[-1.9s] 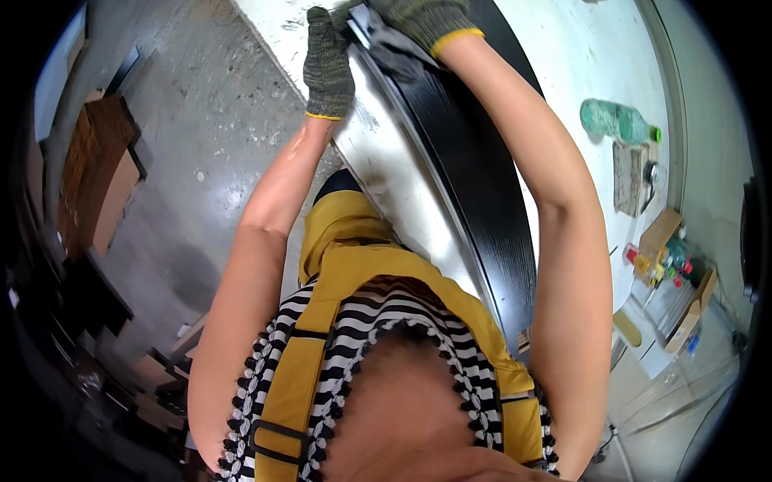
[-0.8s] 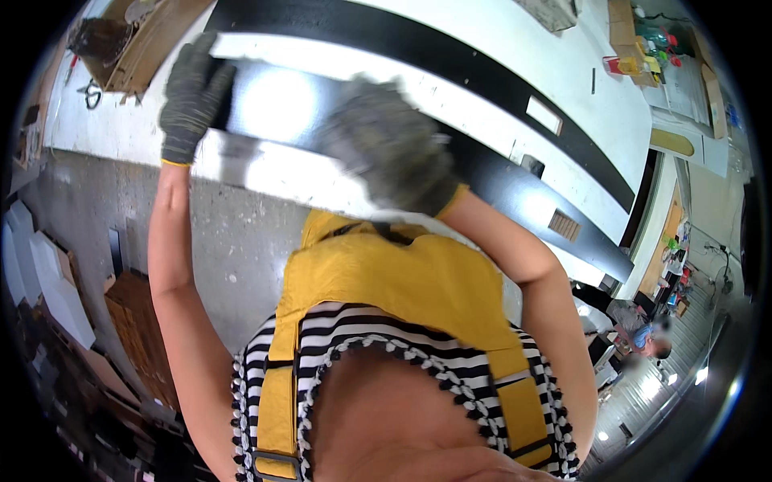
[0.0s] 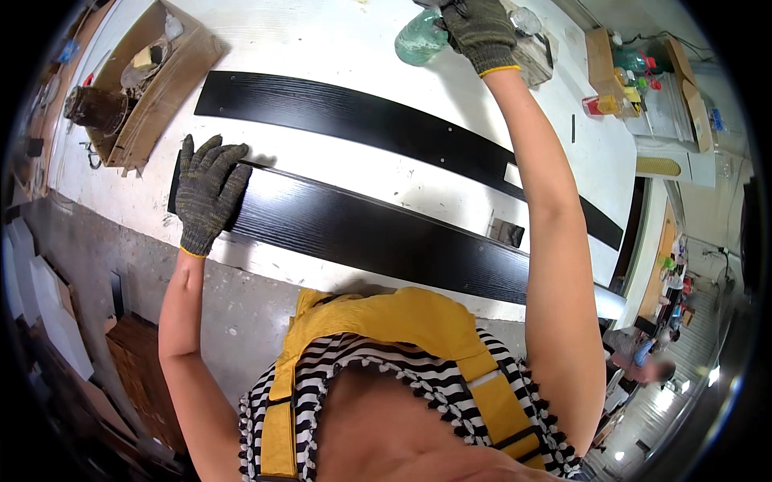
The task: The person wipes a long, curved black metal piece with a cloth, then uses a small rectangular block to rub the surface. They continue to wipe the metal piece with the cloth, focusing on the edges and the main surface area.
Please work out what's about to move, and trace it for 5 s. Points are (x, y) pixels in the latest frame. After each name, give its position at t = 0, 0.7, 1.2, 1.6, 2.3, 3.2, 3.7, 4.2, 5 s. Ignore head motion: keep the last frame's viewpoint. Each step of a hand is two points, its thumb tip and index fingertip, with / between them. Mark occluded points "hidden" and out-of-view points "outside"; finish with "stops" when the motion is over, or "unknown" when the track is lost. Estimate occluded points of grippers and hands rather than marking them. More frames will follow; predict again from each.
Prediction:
gray crumpled cloth: (451, 22) (483, 104) (426, 20) (435, 91) (443, 233) (494, 268) (475, 280) (485, 281) (499, 260)
long wide black panel with a rectangular cutout: (404, 241) (409, 244) (394, 241) (402, 229) (415, 228) (449, 245) (453, 250) stops
green plastic bottle: (422, 39) (461, 62) (412, 35) (426, 35) stops
left hand: (246, 172)/(242, 151) (240, 170)/(239, 150) (241, 171)/(239, 150) (244, 160)/(243, 137) (246, 159)/(249, 141) (321, 191)/(330, 164) (360, 220)/(376, 182) (358, 219)/(375, 182) (352, 257)/(399, 193)
right hand: (452, 7)/outside (514, 84)/(503, 88) outside outside (419, 250)/(470, 224) (471, 276)/(511, 255) (480, 295)/(495, 282) (479, 296)/(491, 280) (485, 278)/(512, 256)

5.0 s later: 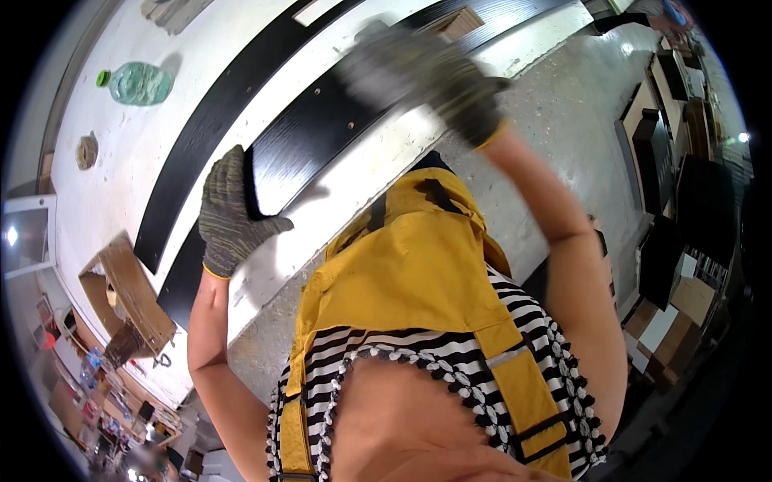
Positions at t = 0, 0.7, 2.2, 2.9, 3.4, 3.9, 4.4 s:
gray crumpled cloth: (374, 67) (400, 39) outside (585, 13) (499, 13) (502, 6) (471, 24)
long wide black panel with a rectangular cutout: (338, 111) (360, 94) (419, 72) (403, 78) (389, 82) (405, 68) (400, 73)
left hand: (284, 217)/(237, 152) (287, 207)/(251, 139) (260, 228)/(223, 187) (258, 236)/(219, 182) (275, 219)/(238, 153) (295, 205)/(262, 137) (294, 209)/(263, 140)
right hand: (393, 92)/(374, 52) (425, 34)/(404, 3) outside outside (467, 8)/outside outside (454, 14)/outside

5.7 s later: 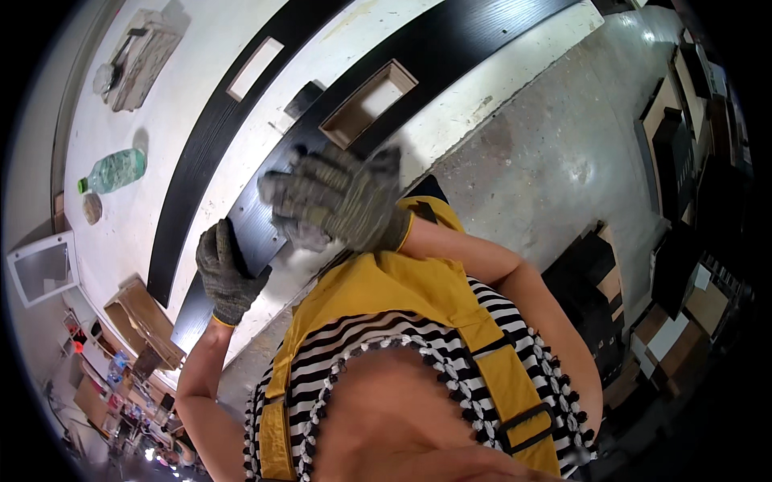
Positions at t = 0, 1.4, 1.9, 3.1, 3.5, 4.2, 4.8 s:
gray crumpled cloth: (316, 207) (356, 159) (448, 8) (325, 197) (320, 198) (311, 128) (237, 268)
long wide black panel with a rectangular cutout: (350, 123) (333, 132) (320, 155) (285, 193) (287, 189) (268, 211) (217, 294)
left hand: (262, 269)/(223, 222) (261, 260)/(226, 210) (264, 261)/(229, 212) (245, 281)/(200, 248) (244, 282)/(199, 249) (251, 279)/(198, 246) (220, 281)/(168, 263)
right hand: (307, 207)/(283, 171) (409, 144)/(405, 115) (445, 29)/outside (353, 195)/(319, 189) (344, 200)/(315, 188) (341, 132)/(307, 114) (236, 245)/(210, 221)

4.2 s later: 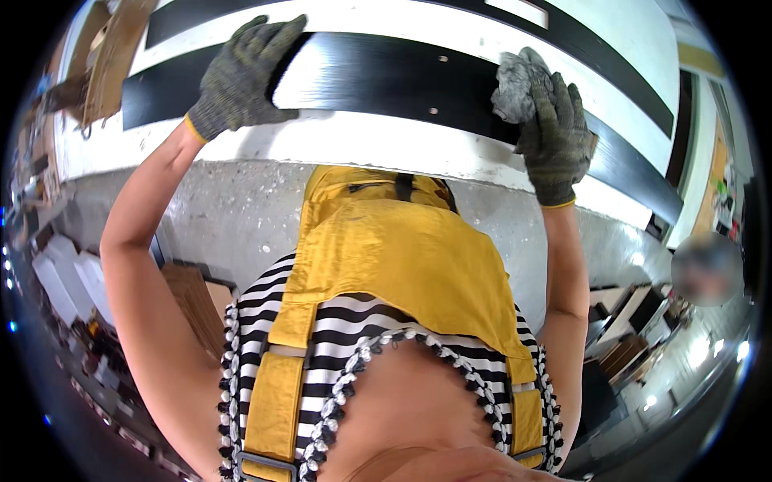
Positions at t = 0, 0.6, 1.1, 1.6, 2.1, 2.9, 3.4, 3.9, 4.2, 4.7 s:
gray crumpled cloth: (519, 87) (366, 85) (232, 91) (212, 108) (165, 111) (345, 50) (314, 66) (301, 99) (304, 115) (338, 119)
small black and gray rectangular block: (518, 64) (518, 64) (518, 64) (518, 64) (518, 64) (518, 64) (519, 72) outside outside (315, 11)
long wide black panel with a rectangular cutout: (434, 84) (304, 80) (374, 70) (389, 67) (372, 65) (453, 81) (419, 78) (427, 67) (415, 89) (415, 89)
left hand: (287, 105)/(304, 20) (351, 75)/outside (233, 63)/(214, 33) (183, 97)/(207, 52) (142, 87)/(134, 71) (395, 98)/(422, 65) (383, 93)/(399, 58) (318, 88)/(330, 59) (329, 88)/(324, 51) (338, 73)/(326, 40)
right hand: (526, 114)/(536, 83) (404, 71)/(395, 23) (494, 85)/(498, 49) (496, 85)/(503, 48) (502, 91)/(510, 57) (549, 74)/(552, 52) (525, 81)/(504, 64) outside (403, 8)/outside (370, 35)/outside

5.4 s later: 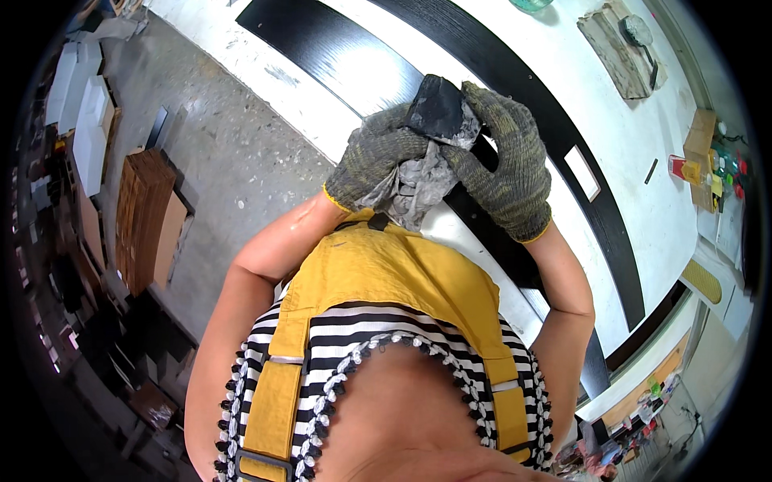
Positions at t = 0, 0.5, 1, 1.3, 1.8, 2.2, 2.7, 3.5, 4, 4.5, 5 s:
gray crumpled cloth: (408, 183) (329, 148) (289, 46) (297, 45) (297, 44) (300, 48) (309, 50) (323, 68) (329, 70) (317, 73) (291, 79)
small black and gray rectangular block: (443, 112) (416, 51) (385, 17) (385, 17) (372, 18) (354, 13) outside (242, 12) (244, 12) outside outside
long wide black panel with a rectangular cutout: (473, 207) (473, 207) (399, 109) (413, 123) (421, 138) (419, 137) (426, 132) (441, 129) (445, 136) (413, 121) (389, 100)
left hand: (420, 143)/(434, 117) (342, 116)/(379, 100) (331, 35)/(337, 14) (361, 60)/(368, 38) (365, 71)/(368, 48) (368, 74)/(369, 49) (373, 69)/(377, 53) (388, 94)/(397, 86) (390, 91)/(409, 79) (343, 100)/(372, 94) (308, 114)/(337, 109)
right hand: (452, 144)/(464, 90) (437, 91)/(454, 36) (401, 59)/(431, 7) (396, 51)/(401, 33) (371, 63)/(383, 34) (378, 37)/(375, 25) outside (260, 19)/outside (262, 16)/outside outside outside

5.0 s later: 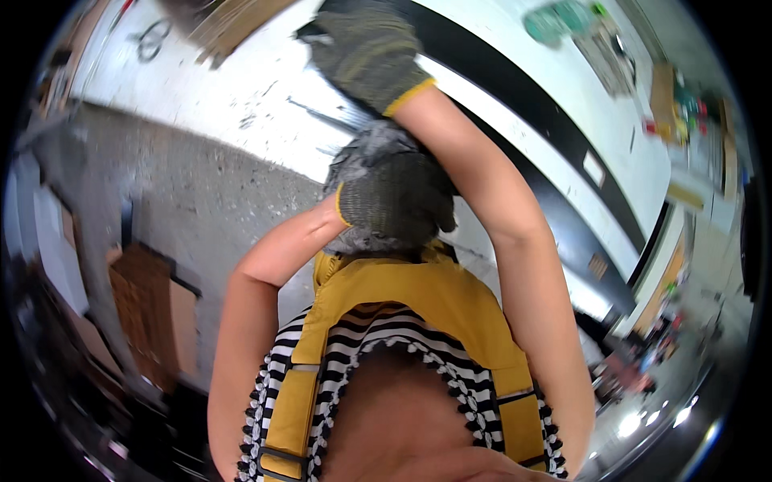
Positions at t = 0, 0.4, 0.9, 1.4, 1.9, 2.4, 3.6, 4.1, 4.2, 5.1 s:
gray crumpled cloth: (380, 166) (390, 161) (405, 160) (431, 169) (505, 186) (536, 208) (604, 267) (607, 273) stops
small black and gray rectangular block: (316, 34) (519, 152) (536, 166) (571, 206) (572, 205) (595, 233) (627, 288) (630, 292) (623, 284) (624, 280)
long wide black panel with a rectangular cutout: (464, 163) (482, 167) (501, 180) (533, 204) (552, 220) (574, 241) (607, 275) (609, 279) stops
left hand: (427, 207)/(451, 195) (394, 178)/(416, 169) (418, 215)/(429, 201) (440, 211)/(443, 197) (502, 226)/(512, 218) (527, 238)/(537, 233) (589, 289)/(598, 291) (598, 295)/(604, 296) stops
right hand: (324, 50)/(326, 33) (509, 156)/(519, 133) (528, 169)/(534, 160) (564, 207)/(570, 198) (566, 210)/(573, 199) (588, 238)/(593, 232) (623, 287)/(626, 283) (627, 291)/(629, 288) (620, 286)/(624, 283) (622, 286)/(624, 283)

